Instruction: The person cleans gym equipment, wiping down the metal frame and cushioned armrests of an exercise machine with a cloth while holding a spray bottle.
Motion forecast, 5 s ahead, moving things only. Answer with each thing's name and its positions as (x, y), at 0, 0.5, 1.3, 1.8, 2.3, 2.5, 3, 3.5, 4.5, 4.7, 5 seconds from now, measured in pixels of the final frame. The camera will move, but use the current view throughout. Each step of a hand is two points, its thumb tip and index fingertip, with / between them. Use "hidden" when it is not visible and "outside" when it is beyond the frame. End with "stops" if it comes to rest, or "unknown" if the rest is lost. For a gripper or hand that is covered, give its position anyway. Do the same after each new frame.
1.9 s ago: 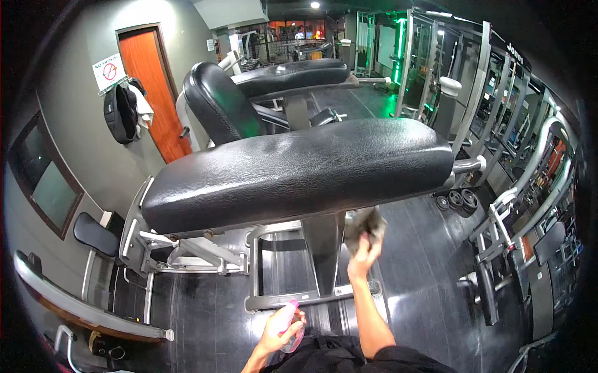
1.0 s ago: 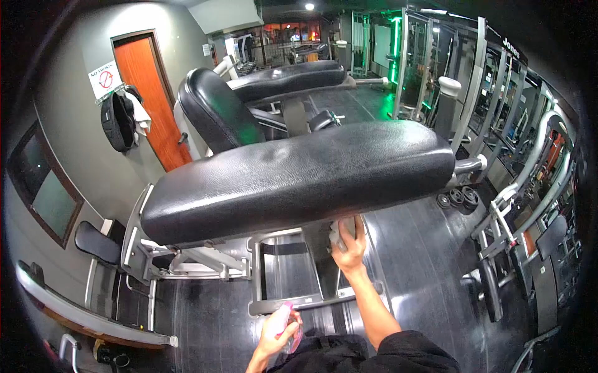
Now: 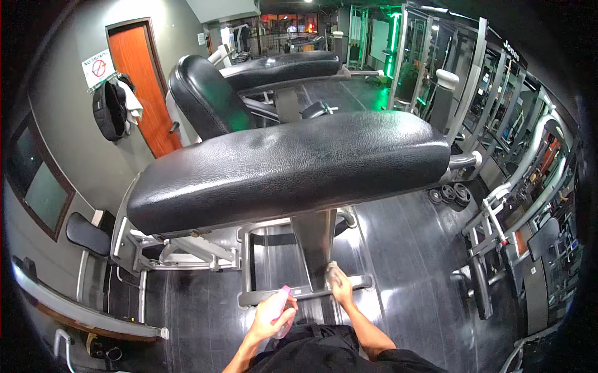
clear spray bottle with pink and white trigger: (280, 312) (272, 319) (276, 308) (269, 304) (271, 310) (277, 310) (266, 310) (264, 304) (272, 312) (275, 311) (284, 309)
gray-beige cleaning cloth: (331, 273) (343, 220) (346, 230) (333, 258) (330, 241) (332, 259) (331, 246) (341, 225) (334, 232) (332, 261) (351, 228)
left hand: (293, 306)/(293, 297) (284, 313)/(283, 303) (290, 302)/(290, 293) (281, 298)/(281, 290) (283, 303)/(282, 295) (289, 306)/(288, 297) (278, 306)/(277, 296) (275, 299)/(274, 290) (283, 307)/(282, 296) (288, 307)/(288, 297) (296, 306)/(296, 296)
right hand: (331, 278)/(332, 265) (337, 214)/(344, 202) (344, 227)/(345, 216) (333, 260)/(334, 249) (325, 246)/(328, 232) (329, 270)/(331, 253) (324, 252)/(327, 239) (337, 226)/(340, 210) (325, 238)/(335, 222) (328, 267)/(332, 254) (347, 233)/(356, 218)

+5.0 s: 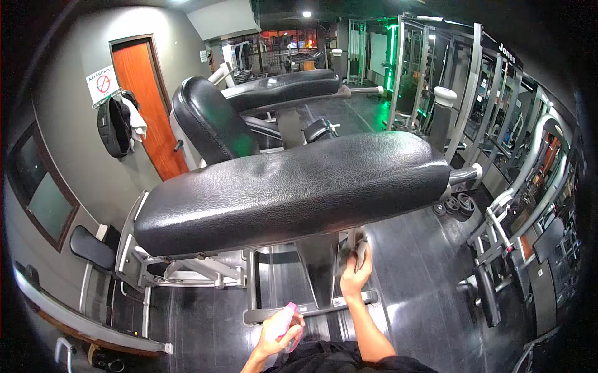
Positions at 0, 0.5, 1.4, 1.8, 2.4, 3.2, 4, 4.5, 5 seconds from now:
clear spray bottle with pink and white trigger: (289, 327) (278, 331) (265, 332) (251, 328) (234, 326) (233, 328) (233, 336) (251, 329) (246, 329)
gray-beige cleaning cloth: (354, 248) (338, 276) (335, 281) (323, 271) (306, 257) (306, 248) (302, 297) (324, 245) (329, 297)
left hand: (300, 324)/(300, 315) (289, 326)/(288, 317) (276, 329)/(274, 319) (264, 325)/(262, 314) (249, 326)/(246, 315) (245, 326)/(244, 316) (243, 333)/(242, 325) (262, 327)/(263, 318) (259, 326)/(260, 318)
right hand: (350, 252)/(358, 238) (336, 285)/(339, 271) (337, 277)/(346, 265) (288, 266)/(274, 252) (295, 263)/(294, 252) (296, 257)/(292, 247) (307, 287)/(301, 283) (310, 252)/(321, 237) (327, 299)/(335, 291)

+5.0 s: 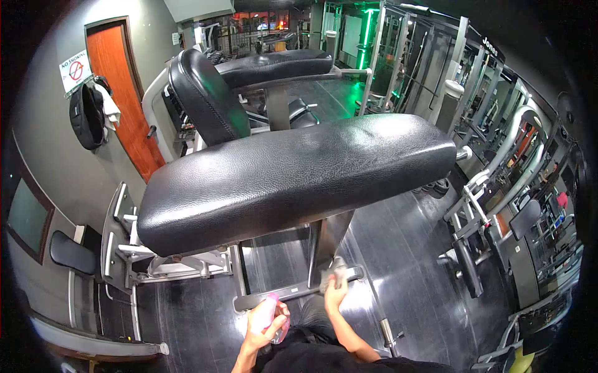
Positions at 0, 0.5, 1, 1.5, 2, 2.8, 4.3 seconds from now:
clear spray bottle with pink and white trigger: (273, 320) (278, 319) (286, 319) (290, 317) (285, 321) (281, 322) (271, 321)
gray-beige cleaning cloth: (334, 274) (335, 243) (366, 216) (341, 253) (352, 226) (350, 224) (340, 226)
left hand: (285, 314)/(284, 305) (291, 313)/(290, 304) (301, 317)/(300, 307) (303, 313)/(302, 304) (299, 317)/(298, 307) (293, 318)/(292, 309) (286, 319)/(284, 308)
right hand: (332, 277)/(338, 268) (323, 248)/(331, 235) (370, 217)/(373, 211) (341, 248)/(340, 246) (353, 222)/(353, 214) (351, 227)/(356, 211) (327, 237)/(329, 222)

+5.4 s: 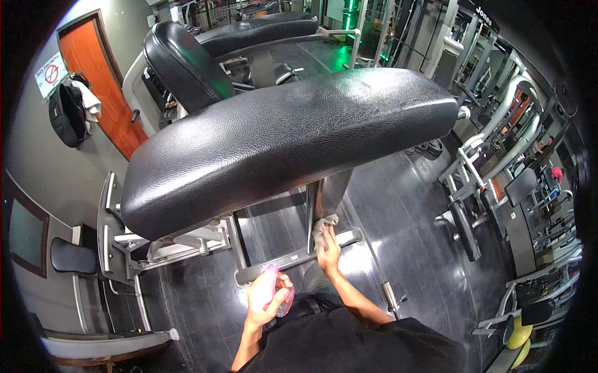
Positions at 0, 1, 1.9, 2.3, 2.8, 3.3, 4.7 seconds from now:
clear spray bottle with pink and white trigger: (275, 291) (327, 263) (417, 220) (420, 191) (423, 165) (447, 153) (396, 86)
gray-beige cleaning cloth: (324, 229) (356, 241) (432, 232) (432, 204) (432, 172) (456, 156) (397, 92)
left hand: (287, 287)/(284, 277) (338, 260)/(337, 249) (425, 216)/(424, 213) (428, 188)/(426, 183) (429, 161)/(427, 158) (449, 147)/(446, 143) (394, 83)/(391, 81)
right hand: (324, 242)/(324, 227) (371, 237)/(362, 231) (442, 232)/(434, 226) (443, 201)/(433, 196) (438, 169)/(428, 168) (459, 154)/(452, 153) (399, 87)/(391, 90)

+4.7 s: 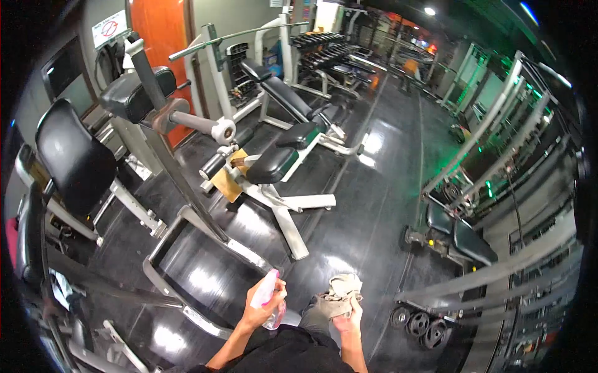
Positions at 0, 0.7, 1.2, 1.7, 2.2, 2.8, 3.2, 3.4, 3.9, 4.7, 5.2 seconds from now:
clear spray bottle with pink and white trigger: (270, 299) (306, 237) (302, 174) (274, 158) (274, 110) (220, 88) (209, 84) (223, 90) (237, 111) (226, 135) (227, 125)
gray-beige cleaning cloth: (341, 295) (361, 203) (347, 170) (291, 134) (264, 117) (263, 114) (251, 113) (224, 105) (163, 82) (127, 78) (169, 78)
left hand: (284, 291)/(283, 282) (305, 224)/(288, 213) (303, 165)/(297, 161) (273, 151)/(262, 151) (276, 102)/(261, 109) (211, 76)/(208, 81) (203, 72)/(200, 77) (217, 80)/(212, 83) (235, 105)/(229, 108) (224, 128)/(221, 132) (225, 120)/(218, 125)
right hand: (355, 291)/(341, 282) (372, 193)/(357, 187) (355, 160)/(341, 159) (296, 120)/(283, 126) (264, 109)/(254, 118) (262, 106)/(254, 113) (250, 104)/(242, 110) (226, 99)/(217, 104) (167, 88)/(163, 78) (130, 79)/(127, 74) (173, 83)/(172, 74)

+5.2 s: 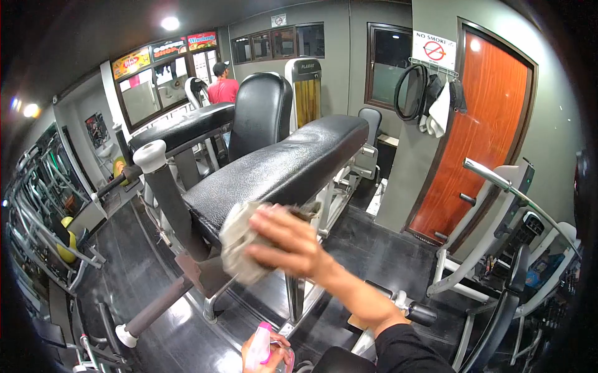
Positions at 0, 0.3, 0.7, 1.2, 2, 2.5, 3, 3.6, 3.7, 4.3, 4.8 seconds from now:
clear spray bottle with pink and white trigger: (267, 351) (265, 342) (258, 337) (250, 368) (255, 372) (265, 352) (263, 355) (277, 362) (279, 356) (299, 314) (304, 309)
gray-beige cleaning cloth: (252, 241) (356, 130) (360, 111) (276, 224) (250, 273) (348, 172) (317, 209) (332, 296) (343, 305) (375, 314) (356, 302)
left hand: (282, 346)/(277, 336) (280, 338)/(276, 327) (277, 337)/(274, 318) (264, 359)/(257, 348) (268, 365)/(259, 354) (279, 347)/(273, 335) (274, 347)/(266, 335) (286, 350)/(276, 334) (289, 345)/(277, 327) (313, 300)/(306, 298) (313, 295)/(309, 297)
right hand: (264, 251)/(249, 244) (360, 141)/(363, 123) (362, 115)/(362, 106) (279, 241)/(279, 209) (264, 273)/(252, 271) (347, 188)/(348, 169) (322, 224)/(319, 204) (346, 286)/(337, 280) (357, 297)/(348, 291) (385, 310)/(377, 304) (367, 298)/(358, 293)

